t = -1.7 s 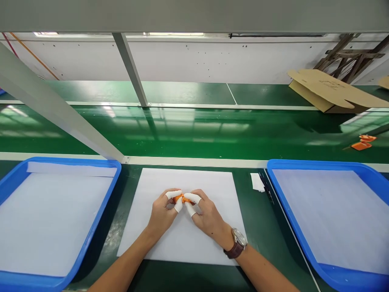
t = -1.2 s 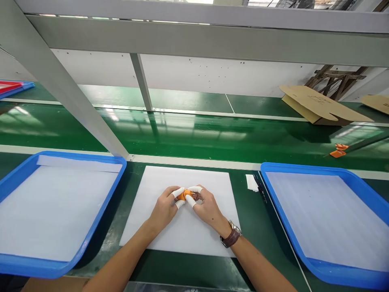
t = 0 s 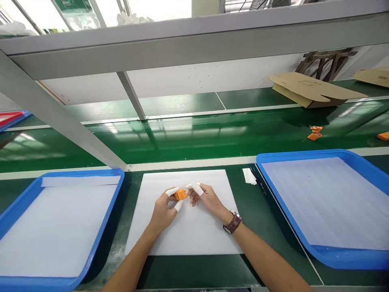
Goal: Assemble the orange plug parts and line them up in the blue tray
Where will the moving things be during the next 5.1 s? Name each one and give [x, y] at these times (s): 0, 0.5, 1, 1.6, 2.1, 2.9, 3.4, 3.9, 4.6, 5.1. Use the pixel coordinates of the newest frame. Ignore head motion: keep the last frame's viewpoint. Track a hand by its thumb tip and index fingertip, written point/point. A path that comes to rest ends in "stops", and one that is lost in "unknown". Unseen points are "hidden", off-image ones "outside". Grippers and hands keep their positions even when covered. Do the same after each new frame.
orange plug: [181, 195] [183, 197] [182, 197] [98, 180] [106, 187] [104, 188] [106, 186] stops
orange plug: [315, 133] [315, 133] [315, 133] [315, 133] [315, 133] [315, 133] [315, 133] [252, 135] [183, 178] [151, 222]
left hand: [180, 201]/[180, 189] [180, 202]/[183, 193] [181, 202]/[183, 190] [109, 186]/[98, 179] [111, 191]/[105, 186] [110, 191]/[99, 186] [165, 191]/[169, 183] [168, 197]/[176, 193] [177, 193]/[176, 178] [176, 195]/[177, 184]
right hand: [192, 186]/[186, 190] [188, 199]/[184, 195] [187, 193]/[185, 196] [187, 199]/[183, 201] [187, 200]/[181, 200] [187, 204]/[180, 205] [186, 202]/[180, 202] [238, 143]/[248, 131] [195, 175]/[198, 155] [181, 200]/[181, 185]

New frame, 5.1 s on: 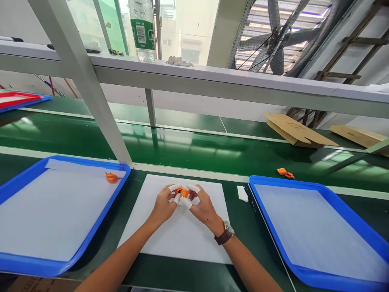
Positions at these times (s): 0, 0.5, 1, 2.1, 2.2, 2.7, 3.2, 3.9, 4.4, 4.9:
orange plug: [184, 192] [192, 187] [200, 182] [192, 185] [191, 185] [196, 189] [196, 191] [192, 193] [194, 192] [191, 195]
left hand: [179, 196]/[181, 186] [179, 200]/[183, 193] [184, 199]/[186, 191] [182, 202]/[187, 194] [182, 201]/[188, 194] [184, 202]/[188, 192] [183, 201]/[186, 192] [182, 202]/[187, 194] [184, 201]/[188, 191] [182, 202]/[186, 194]
right hand: [185, 200]/[186, 186] [184, 206]/[188, 198] [192, 199]/[191, 193] [190, 200]/[188, 197] [189, 200]/[188, 198] [193, 194]/[189, 197] [190, 199]/[189, 194] [188, 200]/[187, 197] [195, 191]/[189, 194] [190, 200]/[187, 196]

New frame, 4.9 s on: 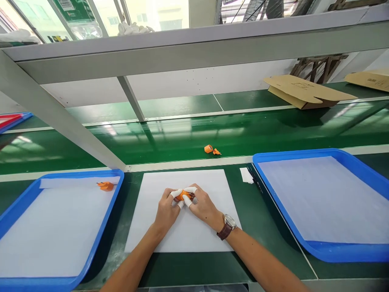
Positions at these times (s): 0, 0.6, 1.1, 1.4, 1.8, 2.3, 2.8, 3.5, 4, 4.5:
orange plug: [184, 195] [184, 194] [145, 180] [65, 189] [91, 192] [98, 188] stops
orange plug: [211, 150] [211, 150] [211, 150] [211, 150] [211, 150] [211, 150] [171, 154] [192, 192] [178, 194] [180, 192]
left hand: [180, 199]/[183, 191] [181, 198]/[184, 187] [147, 187]/[140, 176] [77, 190]/[66, 187] [97, 194]/[91, 189] [92, 188]/[83, 177] [167, 157]/[162, 146] [184, 195]/[185, 187] [176, 195]/[179, 185] [179, 195]/[180, 188]
right hand: [187, 197]/[183, 193] [188, 188]/[185, 190] [190, 187]/[186, 193] [188, 190]/[185, 194] [186, 193]/[183, 191] [188, 193]/[182, 190] [189, 193]/[184, 191] [193, 186]/[189, 185] [183, 198]/[182, 188] [187, 195]/[184, 188]

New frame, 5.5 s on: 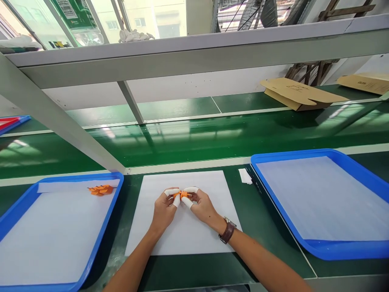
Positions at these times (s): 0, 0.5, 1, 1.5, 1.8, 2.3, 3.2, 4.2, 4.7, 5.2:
orange plug: [181, 195] [184, 194] [185, 194] [186, 194] [186, 194] [182, 192] hidden [85, 196] [88, 195] [89, 193]
left hand: [179, 196]/[179, 191] [182, 201]/[183, 190] [182, 199]/[185, 190] [182, 200]/[186, 190] [182, 200]/[186, 189] [182, 198]/[182, 186] unknown
right hand: [185, 198]/[184, 191] [190, 197]/[185, 191] [189, 197]/[185, 194] [188, 197]/[186, 194] [188, 197]/[186, 194] [195, 183]/[189, 186] [195, 196]/[187, 192] stops

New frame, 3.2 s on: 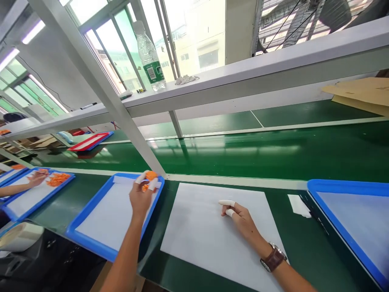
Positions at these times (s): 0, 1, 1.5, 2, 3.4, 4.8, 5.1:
right hand: [228, 209]/[220, 203] [225, 211]/[218, 204] [226, 210]/[219, 203] [226, 210]/[218, 203] [224, 207]/[216, 203] [221, 207]/[215, 203] [270, 177]/[267, 168]

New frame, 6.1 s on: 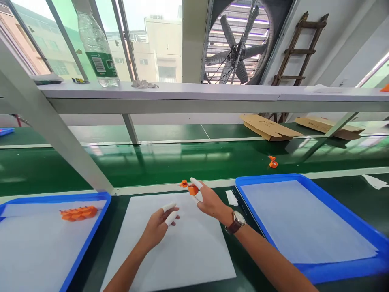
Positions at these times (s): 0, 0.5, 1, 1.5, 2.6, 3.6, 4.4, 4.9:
orange plug: [190, 187] [166, 218] [177, 213] [177, 210] [176, 213] [173, 211] [174, 211] [164, 216]
left hand: [173, 211]/[177, 204] [176, 222]/[176, 207] [169, 221]/[173, 206] [170, 218]/[174, 211] [173, 226]/[173, 214] [172, 225]/[173, 213] [174, 223]/[172, 212] [164, 222]/[162, 210]
right hand: [195, 196]/[190, 178] [176, 220]/[179, 196] [178, 224]/[174, 214] [179, 222]/[176, 213] [181, 221]/[176, 215] [176, 222]/[173, 213] [182, 213]/[179, 210] [182, 216]/[183, 211]

